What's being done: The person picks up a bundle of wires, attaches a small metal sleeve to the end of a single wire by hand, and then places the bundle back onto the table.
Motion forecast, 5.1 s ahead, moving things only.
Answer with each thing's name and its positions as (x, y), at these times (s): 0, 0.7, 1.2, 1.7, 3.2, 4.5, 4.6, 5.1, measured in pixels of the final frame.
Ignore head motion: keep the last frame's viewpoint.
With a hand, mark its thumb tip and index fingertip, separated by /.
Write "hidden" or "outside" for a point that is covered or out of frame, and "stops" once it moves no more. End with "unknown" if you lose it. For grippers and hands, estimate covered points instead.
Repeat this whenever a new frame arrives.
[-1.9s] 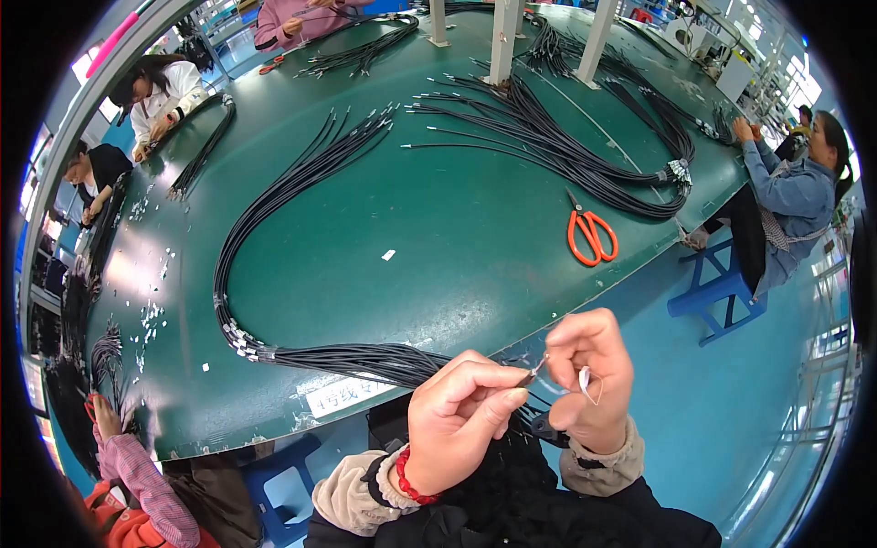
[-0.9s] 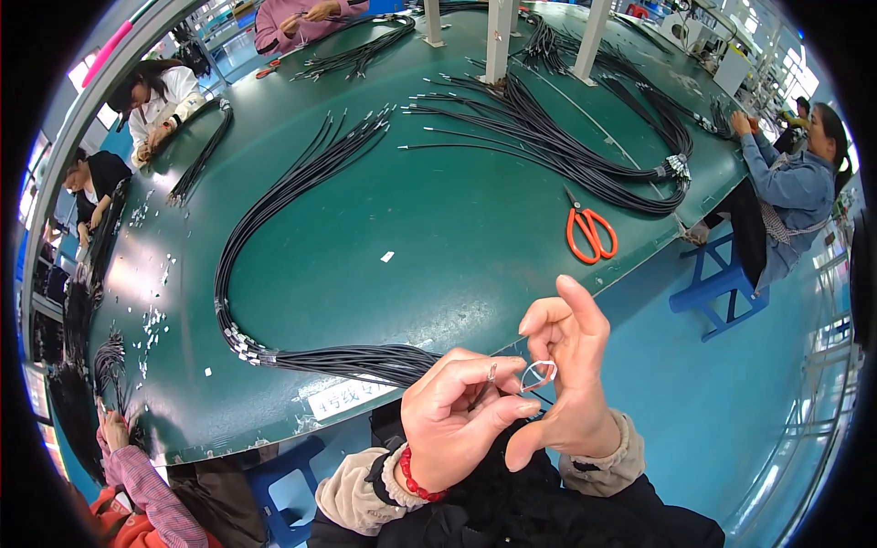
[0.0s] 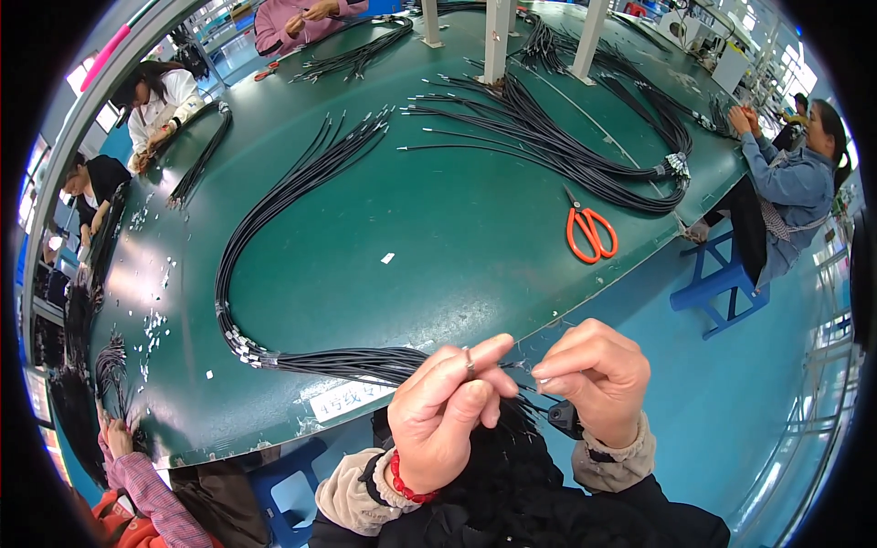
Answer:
thin white sleeve tubing: (543, 381) hidden hidden (594, 373) hidden hidden hidden hidden
left hand: (484, 380)/(502, 354) (535, 390)/(538, 362) (541, 395)/(537, 366) (545, 400)/(537, 378) (551, 416)/(553, 398) (542, 396)/(546, 382) (544, 398)/(548, 386) (532, 389)/(523, 373)
right hand: (534, 383)/(541, 367) (547, 402)/(573, 384) (544, 398)/(571, 371) (550, 393)/(560, 374) (559, 415)/(568, 392) (554, 394)/(565, 375) (555, 394)/(562, 375) (546, 381)/(556, 370)

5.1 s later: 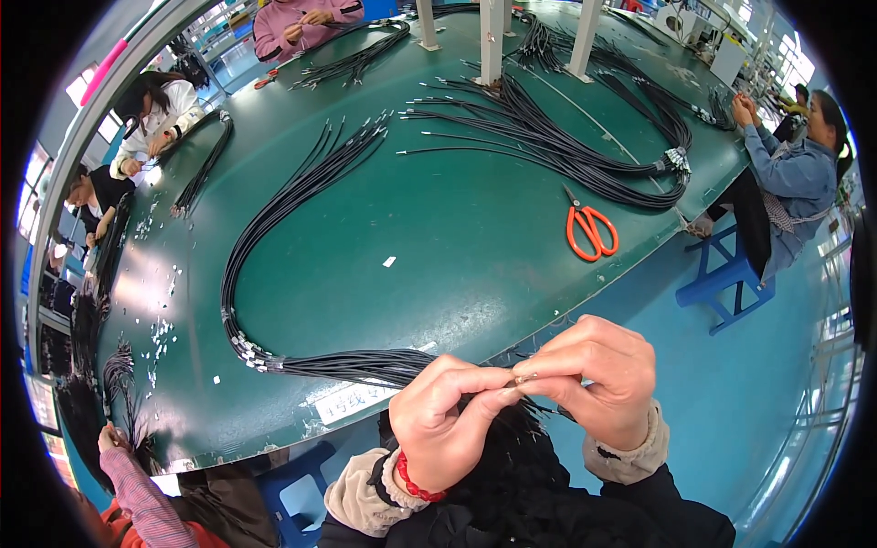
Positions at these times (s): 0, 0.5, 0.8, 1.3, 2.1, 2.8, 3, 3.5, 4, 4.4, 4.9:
bundle of black wires with white labels: (248, 351) (248, 351) (248, 351) (248, 351) (248, 351) (248, 351) (248, 351) (281, 366) (326, 407) (277, 412) (158, 292)
thin white sleeve tubing: hidden hidden hidden (533, 380) (592, 403) (601, 414) (612, 391) (683, 419) (763, 409) (787, 403) (724, 172)
left hand: (511, 388)/(501, 372) (516, 402)/(521, 392) (515, 419)/(524, 415) (507, 448)/(517, 444) (541, 428)/(529, 422) (548, 412)/(552, 396) (513, 401)/(509, 370) (500, 414)/(529, 372) (629, 449)/(649, 437) (746, 450)/(785, 418) outside
right hand: (522, 380)/(529, 369) (523, 395)/(530, 377) (524, 417)/(525, 401) (527, 445)/(515, 433) (553, 430)/(542, 393) (547, 415)/(560, 401) (562, 393)/(574, 379) (644, 445)/(655, 422) (746, 405)/(747, 395) (775, 413)/(771, 394) outside

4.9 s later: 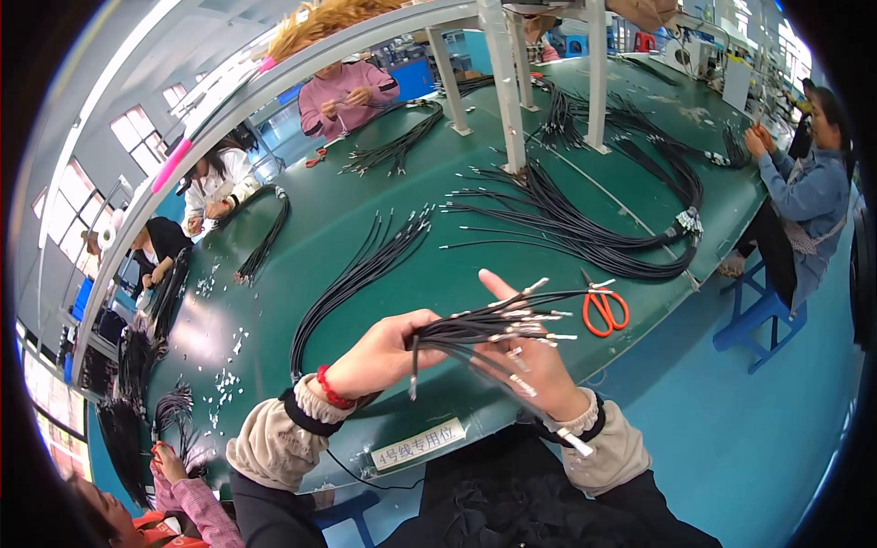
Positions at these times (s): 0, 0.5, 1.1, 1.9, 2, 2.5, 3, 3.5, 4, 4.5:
bundle of black wires with white labels: (299, 386) (272, 327) (257, 325) (259, 337) (257, 346) (260, 383) (205, 369) (215, 436) (297, 382) (336, 341)
thin white sleeve tubing: (541, 372) (375, 241) (326, 239) (321, 248) (311, 254) hidden hidden hidden hidden hidden
left hand: (446, 356)/(450, 340) (328, 240)/(356, 248) (293, 247)/(310, 249) (308, 301)/(318, 283) (299, 305)/(303, 286) (72, 245)/(81, 233) (42, 298)/(47, 281) (120, 254)/(132, 242) (371, 255)/(368, 234) (449, 359)/(457, 334)
right hand: (469, 356)/(476, 292) (348, 247)/(352, 229) (305, 244)/(313, 240) (299, 257)/(304, 244) (290, 264)/(294, 245) (252, 343)/(226, 298) (286, 316)/(274, 302) (352, 356)/(347, 350) (412, 386)/(413, 381) (541, 306)/(541, 294)

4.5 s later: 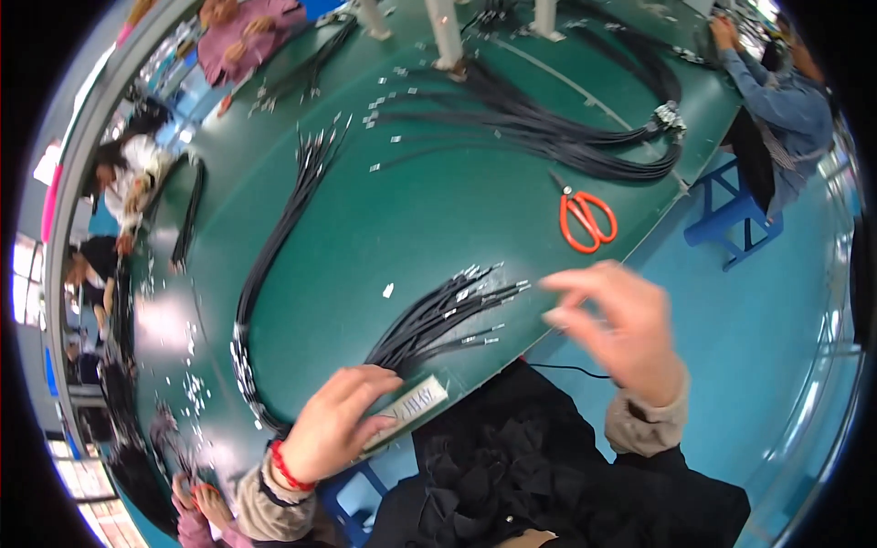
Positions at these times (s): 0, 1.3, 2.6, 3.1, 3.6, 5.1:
left hand: (393, 419)/(395, 378) (411, 420)/(413, 411) (272, 437)/(272, 428) (282, 427)/(279, 418) (285, 418)/(286, 411) (296, 422)/(287, 410)
right hand: (555, 321)/(552, 295) (464, 389)/(462, 376) (271, 439)/(267, 415) (281, 464)/(260, 386) (298, 416)/(290, 402) (299, 422)/(297, 413)

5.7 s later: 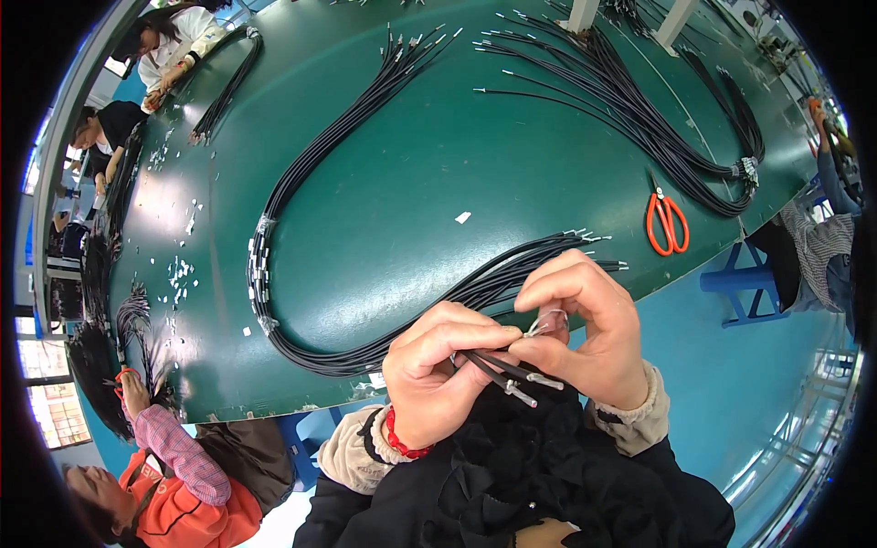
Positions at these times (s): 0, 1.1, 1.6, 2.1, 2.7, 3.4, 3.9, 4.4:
left hand: (503, 351)/(510, 327) (506, 358)/(508, 334) (503, 355)/(515, 334) (512, 355)/(515, 336) (510, 337)/(515, 324) (526, 348)/(514, 331) (515, 348)/(515, 328) (525, 368)/(529, 347)
right hand: (511, 347)/(528, 307) (518, 347)/(541, 324) (529, 350)/(551, 336) (527, 359)/(553, 339) (540, 342)/(554, 324) (532, 343)/(554, 322) (526, 345)/(534, 328) (542, 360)/(552, 343)

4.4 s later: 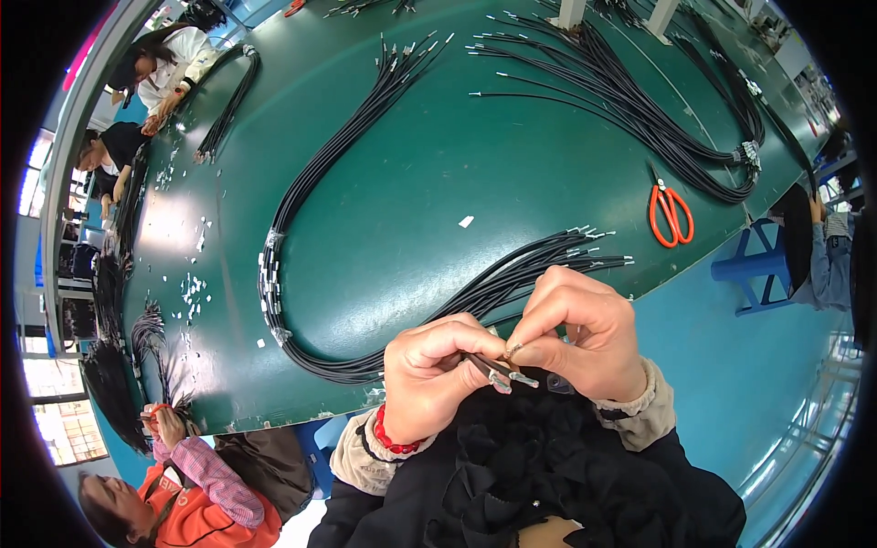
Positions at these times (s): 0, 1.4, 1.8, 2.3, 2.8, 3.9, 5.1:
thin white sleeve tubing: hidden (630, 355) (675, 382) (643, 384) (655, 374) hidden hidden
left hand: (497, 368)/(501, 348) (540, 376)/(525, 357) (565, 382)/(568, 365) (555, 380)/(556, 359) (555, 372)/(549, 347) (580, 377)/(583, 356) (606, 378)/(617, 367)
right hand: (510, 360)/(519, 344) (570, 360)/(581, 327) (585, 396)/(595, 360) (562, 386)/(577, 354) (605, 417)/(617, 326) (601, 393)/(626, 370) (626, 377)/(639, 357)

